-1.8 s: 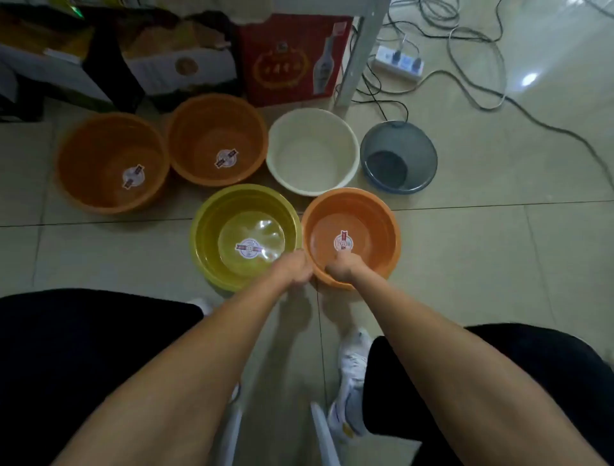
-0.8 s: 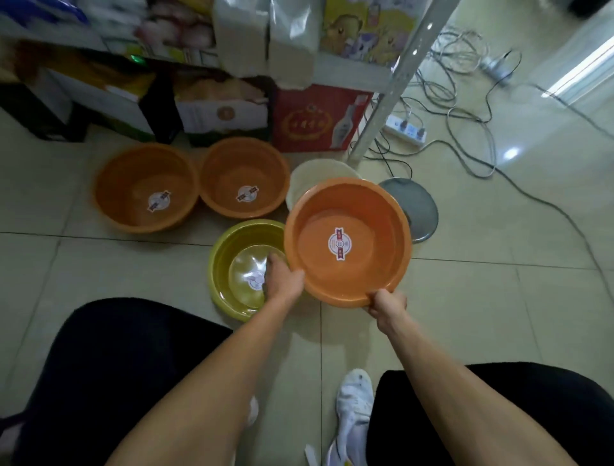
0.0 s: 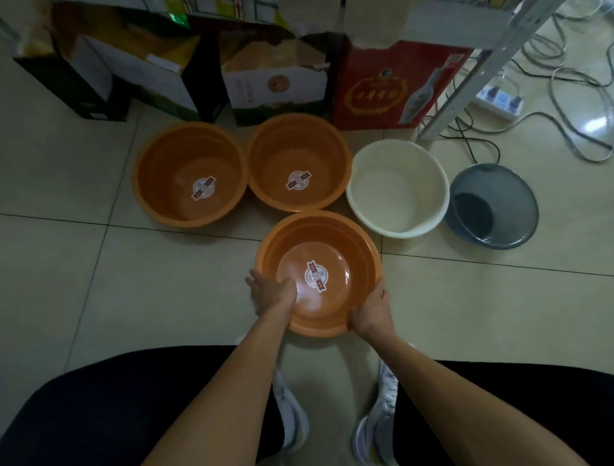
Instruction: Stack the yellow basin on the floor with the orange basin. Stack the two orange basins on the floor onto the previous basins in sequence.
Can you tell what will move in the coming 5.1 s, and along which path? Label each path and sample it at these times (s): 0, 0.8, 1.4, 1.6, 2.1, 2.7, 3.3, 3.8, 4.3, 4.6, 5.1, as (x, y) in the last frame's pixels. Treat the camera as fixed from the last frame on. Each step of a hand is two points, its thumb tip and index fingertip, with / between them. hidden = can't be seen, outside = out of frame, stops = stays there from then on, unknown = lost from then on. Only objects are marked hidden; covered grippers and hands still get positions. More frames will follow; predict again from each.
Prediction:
orange plastic basin: (299, 162) (299, 158) (308, 148) (308, 152) (321, 258) (322, 274) (316, 260) (316, 260) (316, 260) (316, 260) hidden
orange plastic basin: (190, 175) (190, 175) (190, 175) (190, 175) (190, 175) (190, 175) (195, 173) (205, 168) (285, 193) (322, 233) (317, 255)
left hand: (288, 282)/(250, 271) (290, 189)/(283, 185) (294, 171)/(275, 157) (271, 172)/(257, 158) (274, 262)/(254, 261) (290, 283)/(257, 275) (214, 189)/(200, 192) (168, 197)/(158, 187) (222, 182)/(210, 175) (274, 239)/(258, 225) (284, 272)/(274, 247)
right hand: (344, 303)/(384, 278) (321, 190)/(324, 192) (325, 180)/(326, 181) (346, 198)/(345, 189) (378, 293)/(374, 273) (354, 292)/(370, 287) (275, 214)/(281, 193) (213, 189)/(222, 196) (319, 211)/(348, 175) (358, 260)/(393, 224) (354, 272)/(386, 242)

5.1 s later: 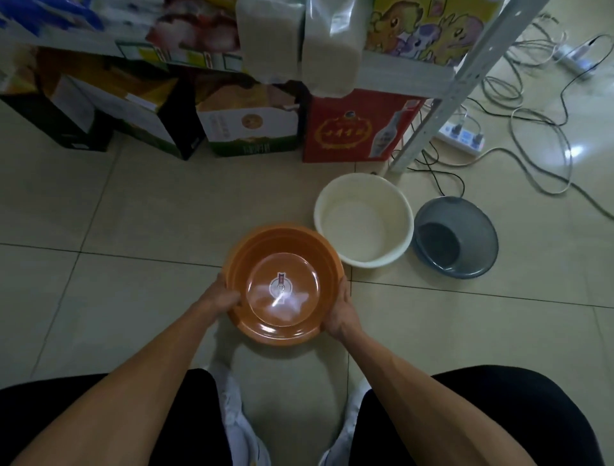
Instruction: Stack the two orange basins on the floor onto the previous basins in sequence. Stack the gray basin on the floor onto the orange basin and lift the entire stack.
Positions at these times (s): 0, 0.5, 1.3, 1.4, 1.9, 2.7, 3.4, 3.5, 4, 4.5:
orange plastic basin: (283, 284) (286, 277) (375, 198) (384, 204) (374, 229) (376, 233) (376, 233) (376, 233) (371, 228) (394, 212)
gray translucent basin: (456, 237) (456, 237) (456, 237) (456, 237) (456, 237) (462, 252) (362, 224) (363, 229) (364, 229) (375, 207)
left hand: (244, 303)/(238, 277) (244, 288)/(247, 270) (336, 207)/(330, 169) (347, 209)/(340, 173) (345, 231)/(340, 202) (474, 265)/(468, 247) (348, 238)/(350, 215) (348, 247)/(347, 219) (339, 243)/(330, 238) (343, 238)/(337, 232)
right hand: (316, 302)/(348, 272) (319, 312)/(334, 304) (406, 252)/(408, 235) (412, 255)/(414, 240) (394, 269)/(402, 270) (480, 279)/(470, 277) (394, 246)/(391, 251) (387, 255)/(392, 250) (380, 269)/(385, 272) (427, 265)/(439, 259)

